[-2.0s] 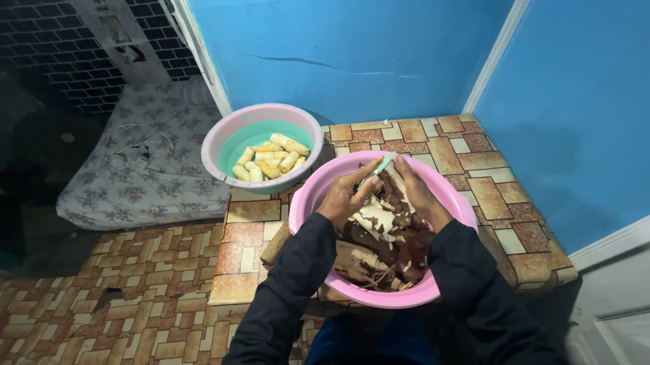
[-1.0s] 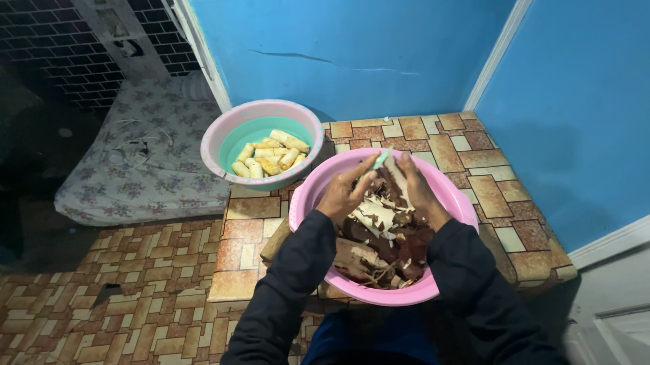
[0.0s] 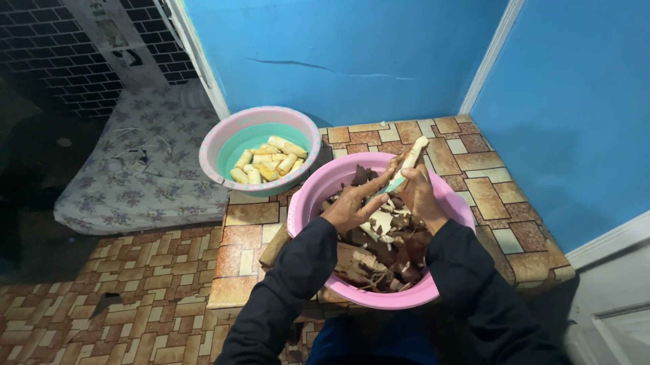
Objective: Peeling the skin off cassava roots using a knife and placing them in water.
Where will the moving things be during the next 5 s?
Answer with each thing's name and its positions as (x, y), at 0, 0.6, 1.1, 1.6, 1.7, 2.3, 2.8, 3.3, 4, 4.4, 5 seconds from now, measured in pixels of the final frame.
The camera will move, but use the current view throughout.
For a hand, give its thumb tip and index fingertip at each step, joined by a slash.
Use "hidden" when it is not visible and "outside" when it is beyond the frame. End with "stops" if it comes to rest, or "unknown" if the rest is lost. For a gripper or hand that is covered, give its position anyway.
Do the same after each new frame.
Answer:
mint green knife: (389, 189) (389, 187) (393, 187) (388, 178) (387, 177) (364, 175) (386, 161) (383, 160) (385, 163) stops
peeled cassava root: (409, 162) (405, 166) (401, 167) (399, 168) (395, 165) (399, 152) (404, 154) (398, 153) (398, 150) (400, 152) (404, 148)
left hand: (390, 197)/(398, 169) (386, 192)/(394, 173) (385, 199)/(394, 181) (380, 189)/(387, 169) (380, 189)/(386, 166) (369, 150)/(371, 134) (383, 174)/(384, 149) (381, 170)/(383, 146) (381, 175)/(386, 157) (382, 175)/(386, 156) (393, 172)/(396, 141)
right hand: (401, 169)/(402, 154) (416, 149)/(397, 163) (406, 154)/(386, 158) (402, 160)/(390, 168) (401, 160)/(387, 167) (408, 139)/(396, 147) (414, 141)/(394, 150) (406, 140)/(388, 147) (398, 147)/(390, 153) (404, 151)/(396, 156) (426, 137)/(397, 132)

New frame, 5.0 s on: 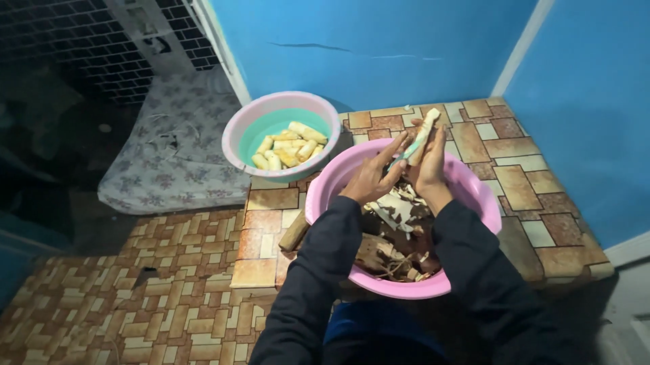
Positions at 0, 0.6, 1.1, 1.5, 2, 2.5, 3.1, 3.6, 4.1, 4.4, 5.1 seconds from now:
mint green knife: (402, 157) (402, 159) (400, 156) (391, 147) (398, 156) (397, 153) (392, 152) (399, 155) (395, 154) (391, 153) (387, 154)
peeled cassava root: (421, 137) (415, 136) (411, 139) (406, 144) (409, 139) (408, 141) (411, 142) (409, 142) (404, 145) (404, 148) (404, 154)
left hand: (407, 162)/(412, 130) (403, 166)/(407, 142) (400, 164)/(408, 144) (392, 157)/(398, 135) (402, 165)/(406, 136) (393, 164)/(401, 143) (391, 164)/(398, 142) (398, 167)/(403, 134) (391, 163)/(399, 140) (390, 162)/(398, 141) (388, 163)/(392, 141)
right hand: (444, 126)/(415, 119) (430, 125)/(403, 126) (425, 124)/(396, 135) (428, 123)/(395, 133) (422, 132)/(397, 138) (412, 127)/(393, 139) (431, 122)/(398, 135) (436, 126)/(401, 125) (416, 125)/(391, 137) (412, 125)/(393, 147) (408, 134)/(392, 152)

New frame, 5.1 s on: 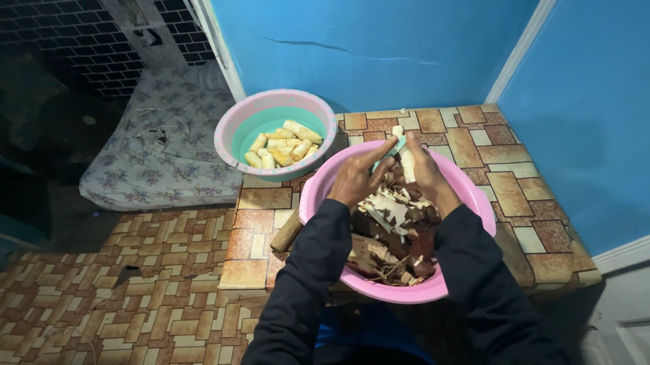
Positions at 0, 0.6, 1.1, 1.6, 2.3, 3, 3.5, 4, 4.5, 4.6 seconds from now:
mint green knife: (389, 154) (393, 156) (390, 153) (375, 143) (390, 154) (384, 151) (381, 149) (377, 148) (368, 146) (367, 144)
peeled cassava root: (405, 155) (404, 154) (402, 157) (401, 158) (395, 162) (396, 165) (400, 166) (400, 162) (392, 154) (397, 153)
left hand: (390, 164)/(395, 141) (397, 165)/(395, 128) (393, 163)/(400, 136) (373, 148)/(381, 124) (388, 164)/(391, 134) (386, 160)/(390, 136) (378, 155)/(385, 136) (378, 153)/(383, 136) (365, 152)/(366, 142) (364, 150)/(363, 132)
right hand: (410, 136)/(392, 153) (428, 124)/(394, 147) (408, 132)/(390, 160) (409, 133)/(384, 161) (406, 135)/(384, 147) (406, 133)/(383, 155) (405, 137)/(386, 169) (402, 142)/(384, 155) (389, 168)/(395, 143) (386, 162)/(403, 138)

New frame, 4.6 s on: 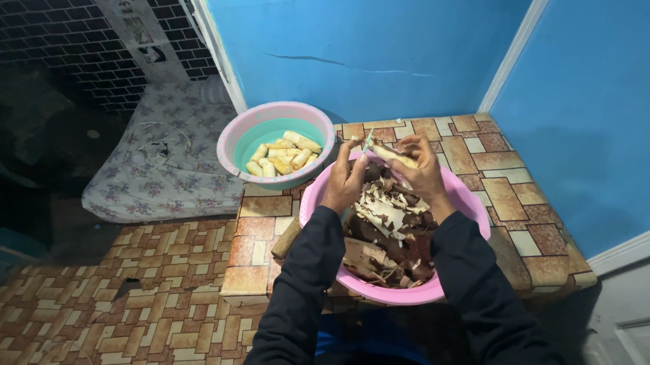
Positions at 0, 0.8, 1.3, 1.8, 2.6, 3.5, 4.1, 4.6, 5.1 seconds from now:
mint green knife: (365, 149) (398, 179) (411, 192) (413, 188) (415, 187) (412, 190) (411, 182) (398, 169) (407, 184)
peeled cassava root: (394, 157) (432, 157) (431, 158) (433, 157) (437, 157) (429, 161) (430, 162) (420, 163) (421, 163)
left hand: (363, 155)/(361, 138) (401, 183)/(411, 159) (415, 198)/(426, 169) (410, 198)/(425, 174) (410, 194)/(424, 174) (413, 194)/(423, 171) (408, 185)/(417, 169) (392, 178)/(401, 156) (403, 193)/(412, 165)
right hand: (384, 166)/(399, 144) (446, 128)/(435, 136) (447, 132)/(433, 134) (446, 136)/(435, 142) (457, 136)/(450, 132) (448, 137)/(432, 132) (455, 139)/(428, 148) (437, 134)/(412, 149) (437, 137)/(414, 147)

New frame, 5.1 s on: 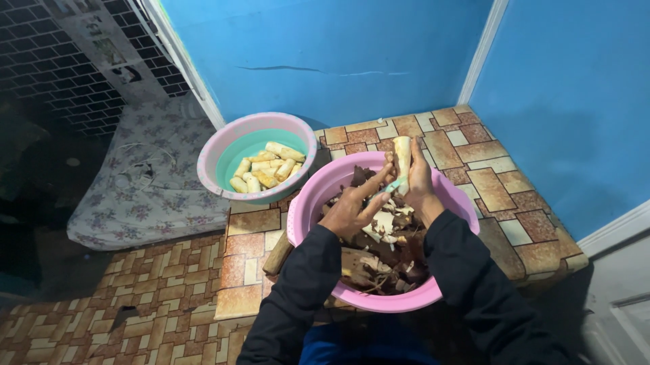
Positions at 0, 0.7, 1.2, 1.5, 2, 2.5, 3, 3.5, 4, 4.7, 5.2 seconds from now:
mint green knife: (388, 190) (394, 188) (381, 179) (387, 185) (389, 186) (388, 181) (341, 189) (329, 228) (320, 244) (319, 240) (319, 239)
peeled cassava root: (403, 164) (406, 167) (401, 167) (406, 162) (401, 167) (400, 167) (394, 173) (377, 178) (356, 206) (365, 191) (365, 191)
left hand: (385, 199)/(392, 170) (390, 195)/(398, 175) (381, 186)/(389, 164) (390, 190)/(399, 161) (390, 194)/(398, 171) (384, 189)/(391, 172) (350, 173)/(355, 153) (338, 184)/(348, 188) (329, 203)/(330, 191) (325, 200)/(322, 186) (322, 200)/(322, 184)
right hand: (416, 137)/(394, 149) (425, 137)/(395, 154) (413, 138)/(401, 145) (420, 130)/(398, 146) (408, 141)/(399, 136) (407, 140)/(395, 145) (392, 143)/(385, 151) (367, 179)/(377, 169) (343, 226)/(354, 199) (360, 171)/(355, 180) (352, 167)/(345, 181)

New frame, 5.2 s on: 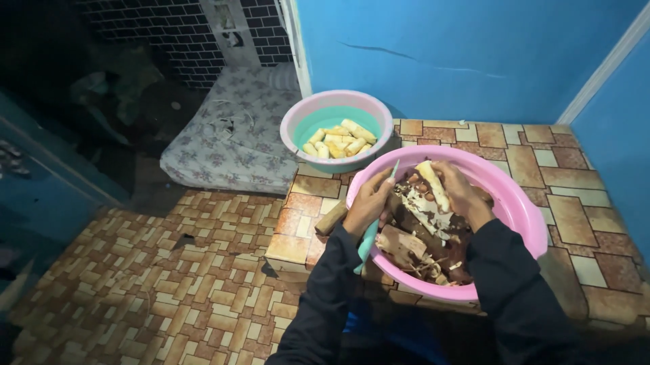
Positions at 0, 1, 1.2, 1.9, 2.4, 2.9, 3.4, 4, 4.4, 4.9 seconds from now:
mint green knife: (377, 216) (407, 226) (407, 227) (406, 222) (401, 220) (402, 224) stops
left hand: (390, 181)/(394, 167) (424, 204)/(426, 177) (426, 202)/(429, 176) (425, 199)/(432, 177) (417, 197)/(423, 173) (417, 198)/(422, 176) (416, 197)/(421, 176) (414, 195)/(416, 170) (418, 198)/(413, 169) (418, 199)/(416, 174)
right hand: (428, 158)/(416, 171) (436, 156)/(426, 158) (438, 152)/(425, 161) (433, 163)/(425, 172) (434, 156)/(421, 167) (428, 165)/(420, 173) (420, 170)/(422, 174) (439, 147)/(421, 172) (423, 163)/(412, 165) (420, 168)/(412, 174)

